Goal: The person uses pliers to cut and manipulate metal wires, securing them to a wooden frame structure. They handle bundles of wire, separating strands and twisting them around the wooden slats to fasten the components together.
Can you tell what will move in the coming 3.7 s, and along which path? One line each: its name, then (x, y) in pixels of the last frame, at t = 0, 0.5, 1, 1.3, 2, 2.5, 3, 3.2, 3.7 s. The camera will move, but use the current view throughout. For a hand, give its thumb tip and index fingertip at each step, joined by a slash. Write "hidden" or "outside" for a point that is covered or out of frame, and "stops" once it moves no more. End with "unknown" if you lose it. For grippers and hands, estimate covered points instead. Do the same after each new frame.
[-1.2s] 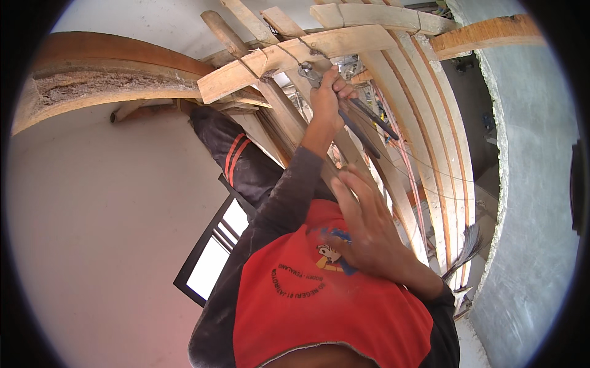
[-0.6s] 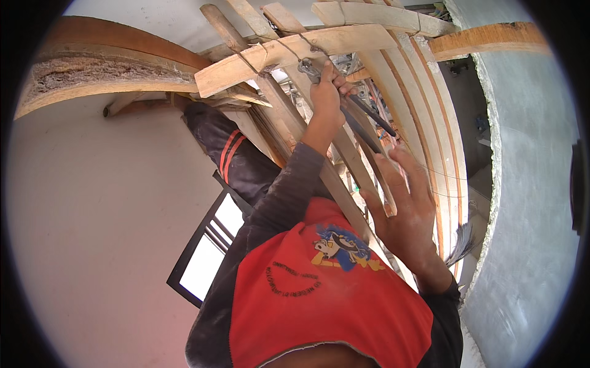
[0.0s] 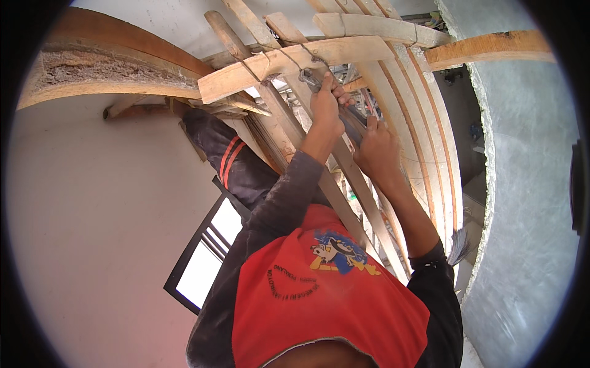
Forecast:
pliers with dark and orange handles: (341, 107) (333, 117) (340, 109) (341, 107) (333, 114) (342, 112) (350, 109) (350, 103) (339, 108)
thin metal wire strands: (398, 153) (366, 178) (369, 179) (370, 179) (374, 181) (389, 168) (403, 156) (408, 152) hidden
left hand: (328, 74)/(332, 89) (320, 77)/(326, 90) (335, 74)/(328, 91) (339, 75)/(331, 88) (331, 82)/(328, 87) (330, 81)/(329, 85) (330, 76)/(333, 81) (333, 74)/(332, 75) (340, 86)/(328, 86)
right hand: (364, 142)/(371, 125) (350, 155)/(343, 155) (342, 171)/(371, 124) (360, 139)/(370, 120) (342, 146)/(345, 152) (353, 164)/(371, 121) (358, 155)/(365, 126) (378, 127)/(377, 104) (358, 142)/(360, 128)

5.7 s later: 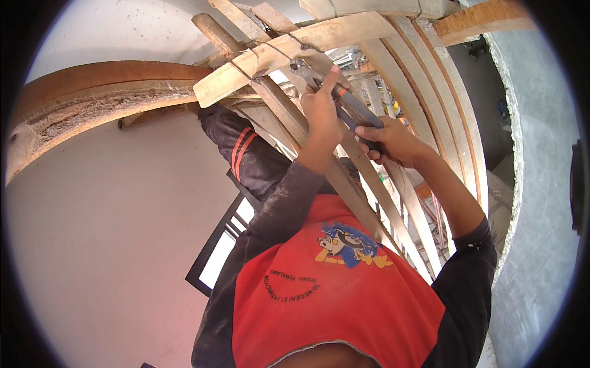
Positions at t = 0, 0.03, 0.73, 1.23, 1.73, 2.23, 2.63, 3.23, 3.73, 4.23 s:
pliers with dark and orange handles: (337, 99) (338, 98) (345, 91) (383, 96) (412, 108) (528, 158) (546, 216) (512, 189) (504, 174) (380, 116)
thin metal wire strands: (376, 177) (370, 177) hidden hidden (392, 141) (447, 102) (440, 101) (432, 88) (432, 84) hidden
left hand: (328, 66)/(331, 73) (326, 64)/(331, 72) (326, 63)/(348, 79) (374, 77)/(376, 80) (381, 75)/(383, 83) (426, 35)/(437, 38) (431, 76)/(431, 75) (423, 72)/(421, 73) (428, 78)/(423, 83) (356, 92)/(357, 94)
right hand: (360, 130)/(358, 132) (362, 126)/(357, 135) (364, 133)/(367, 100) (380, 139)/(384, 109) (417, 146)/(411, 110) (504, 178)/(513, 173) (525, 231)/(535, 225) (498, 219)/(508, 209) (493, 206)/(502, 195) (395, 149)/(396, 131)

